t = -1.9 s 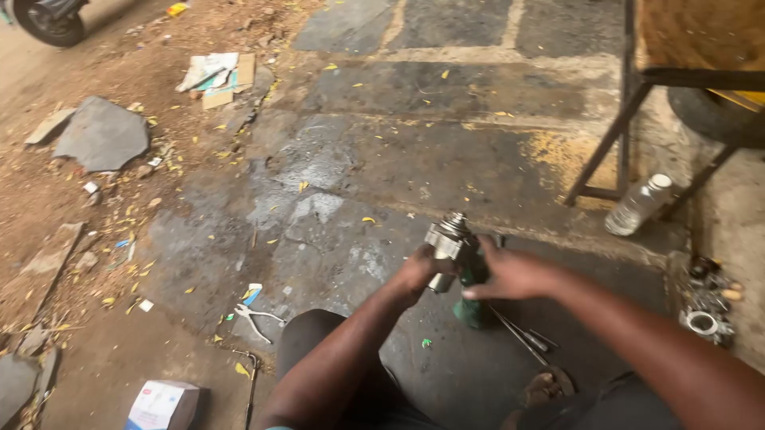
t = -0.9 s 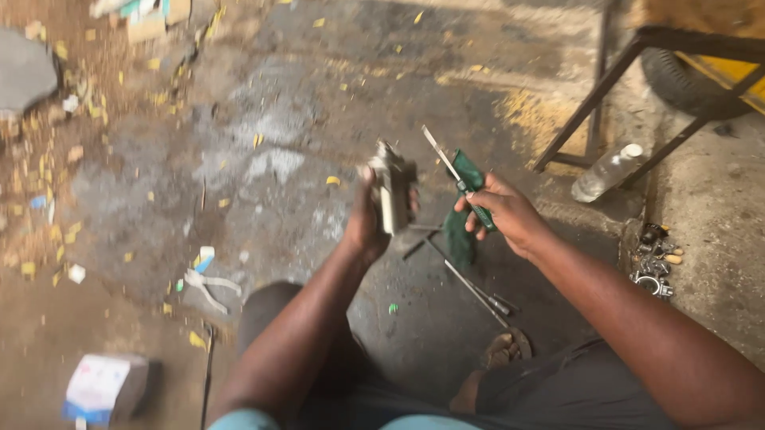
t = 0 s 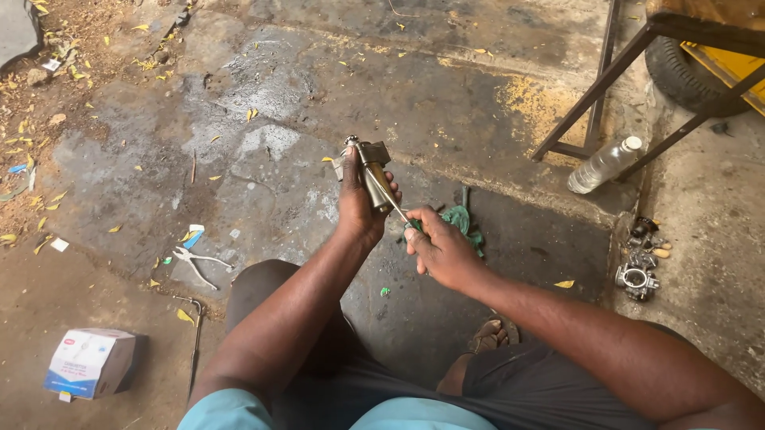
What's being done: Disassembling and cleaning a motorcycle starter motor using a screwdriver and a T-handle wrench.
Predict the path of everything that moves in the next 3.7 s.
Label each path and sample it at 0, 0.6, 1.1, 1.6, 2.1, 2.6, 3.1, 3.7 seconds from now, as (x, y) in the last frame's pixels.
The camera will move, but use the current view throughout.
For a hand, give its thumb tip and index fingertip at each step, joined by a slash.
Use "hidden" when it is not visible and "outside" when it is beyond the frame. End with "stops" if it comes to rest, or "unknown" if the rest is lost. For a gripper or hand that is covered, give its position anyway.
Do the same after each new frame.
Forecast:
metal starter motor: (369, 171) (369, 176) (367, 178) (363, 173) (351, 173) (293, 161) (310, 160) (306, 160)
green-handled screwdriver: (399, 211) (401, 230) (405, 216) (397, 216) (398, 199) (342, 182) (353, 190) (349, 190)
left hand: (348, 151)/(378, 161) (347, 160)/(380, 165) (353, 166)/(381, 173) (345, 161)/(376, 169) (348, 155)/(368, 170) (280, 147)/(308, 153) (299, 146)/(325, 154) (298, 146)/(323, 156)
right hand: (408, 233)/(406, 219) (408, 225)/(393, 222) (406, 233)/(411, 220) (400, 225)/(387, 212) (398, 214)/(409, 192) (351, 200)/(346, 181) (352, 204)/(361, 193) (351, 200)/(359, 182)

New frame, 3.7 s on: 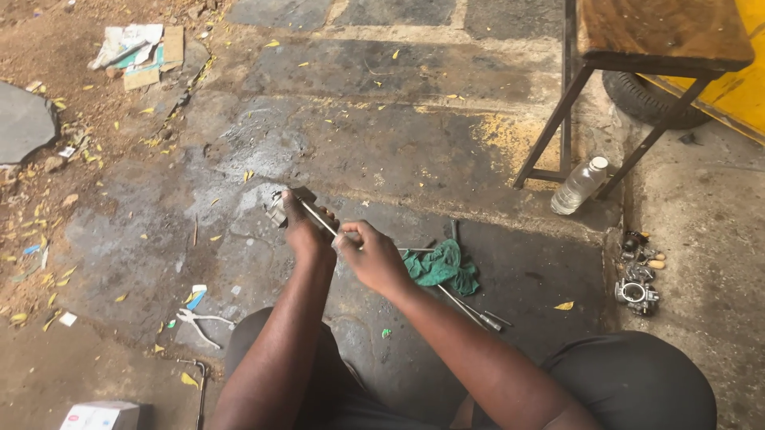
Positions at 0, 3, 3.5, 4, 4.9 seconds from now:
metal starter motor: (294, 207) (320, 202) (329, 202) (327, 187) (314, 177)
left hand: (285, 195)/(310, 201) (311, 184)/(331, 195) (304, 190)/(341, 195) (289, 180)/(331, 169) (273, 176)/(314, 159)

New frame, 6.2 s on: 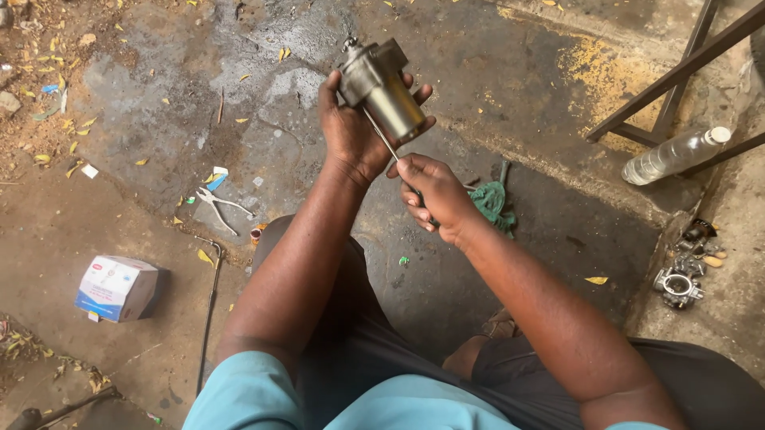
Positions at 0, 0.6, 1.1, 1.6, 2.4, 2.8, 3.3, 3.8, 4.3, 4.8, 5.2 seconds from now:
metal starter motor: (381, 88) (385, 83) (385, 86) (378, 73) (463, 98) (419, 110) (376, 91) (349, 100) (352, 98) (357, 93) (363, 98)
green-handled screwdriver: (393, 155) (402, 164) (403, 161) (407, 157) (490, 132) (452, 187) (438, 117) (407, 143) (412, 141) (420, 151) (418, 140)
left hand: (334, 75)/(393, 60) (337, 71)/(395, 60) (337, 81)/(390, 62) (320, 67)/(384, 48) (428, 125)/(426, 79) (402, 104)/(430, 86) (335, 73)/(376, 70) (306, 72)/(349, 72) (309, 71)/(348, 71) (320, 74)/(351, 66) (331, 75)/(355, 74)
right hand: (403, 164)/(393, 180) (403, 167)/(399, 163) (401, 168)/(399, 174) (409, 165)/(404, 170) (466, 134)/(464, 109) (433, 126)/(421, 139) (445, 126)/(447, 120) (411, 152)/(414, 149) (416, 149)/(418, 145) (428, 140)/(400, 141) (418, 157)/(422, 128)

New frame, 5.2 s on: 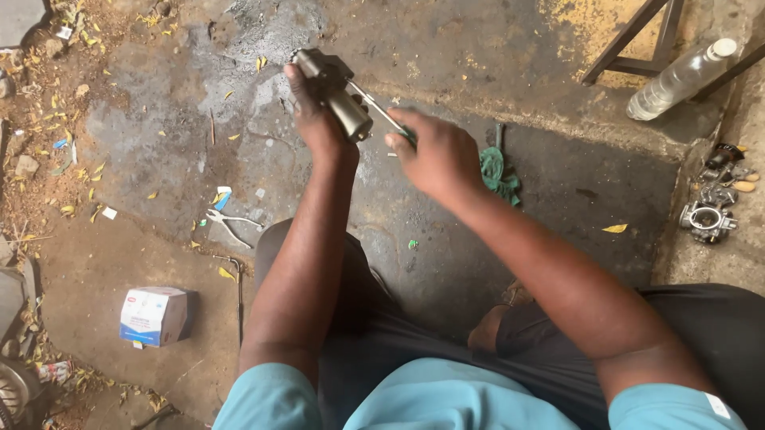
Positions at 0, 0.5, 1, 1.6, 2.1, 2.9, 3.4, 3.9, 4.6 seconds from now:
metal starter motor: (332, 92) (329, 100) (324, 102) (328, 102) (335, 88) (338, 90) (332, 88) (335, 89) (315, 87)
green-handled screwdriver: (394, 124) (396, 119) (379, 103) (388, 108) (399, 85) (404, 76) (404, 77) (406, 82) (361, 125)
left hand: (291, 75)/(322, 68) (282, 83)/(323, 77) (276, 90)/(322, 86) (280, 90)/(324, 84) (288, 90)/(329, 77) (283, 76)/(329, 68) (283, 87)/(323, 74) (287, 89)/(323, 73) (263, 93)/(308, 74)
right hand: (397, 142)/(395, 111) (398, 136)/(397, 106) (386, 117)/(402, 111) (402, 123)/(410, 98) (405, 107)/(424, 49) (426, 81)/(447, 37) (430, 91)/(455, 33) (428, 87)/(464, 18) (377, 136)/(382, 122)

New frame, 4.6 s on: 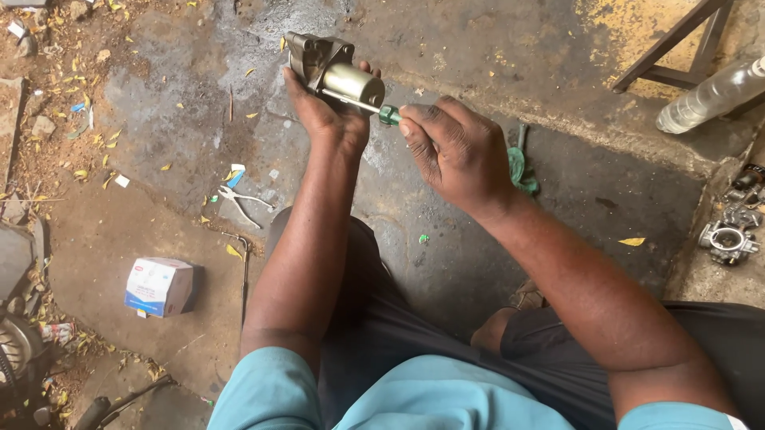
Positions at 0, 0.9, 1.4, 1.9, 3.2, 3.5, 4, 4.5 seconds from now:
metal starter motor: (335, 72) (333, 75) (337, 74) (345, 79) (355, 76) (358, 77) (357, 78) (342, 82)
green-handled screwdriver: (384, 113) (376, 122) (381, 138) (392, 122) (404, 92) (406, 91) (407, 87) (393, 88)
left hand: (282, 75)/(329, 59) (284, 77)/(330, 55) (285, 67)/(322, 54) (291, 78)/(322, 60) (310, 75)/(351, 60) (312, 74)/(353, 58) (312, 75)/(351, 60) (321, 71)/(350, 44)
right hand: (400, 125)/(406, 111) (394, 139)/(399, 123) (385, 159)/(383, 135) (400, 143)/(395, 125) (413, 105)/(454, 32) (419, 95)/(456, 38) (426, 97)/(456, 39) (414, 102)/(418, 38)

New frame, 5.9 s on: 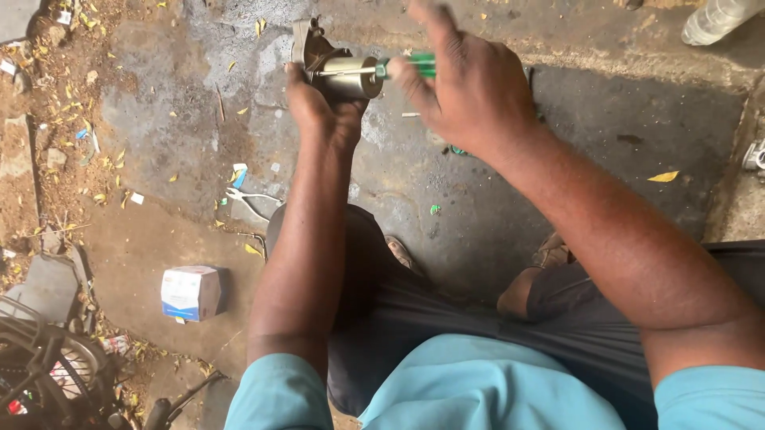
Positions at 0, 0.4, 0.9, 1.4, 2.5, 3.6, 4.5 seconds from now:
metal starter motor: (335, 66) (332, 65) (352, 59) (398, 48) (397, 57) (348, 73) (387, 74)
green-handled screwdriver: (381, 69) (376, 70) (422, 63) (393, 87) (401, 80) (468, 107) (443, 59)
left hand: (288, 71)/(323, 53) (286, 70)/(325, 53) (307, 55)/(339, 46) (381, 49)/(397, 53) (385, 56)/(384, 67) (297, 49)/(328, 42) (345, 40)/(380, 45)
right hand: (396, 84)/outside (397, 81)/(398, 16) (449, 76)/(450, 62) (417, 96)/(418, 70) (410, 96)/(421, 76) (469, 125)/(481, 120) (408, 75)/(422, 75)

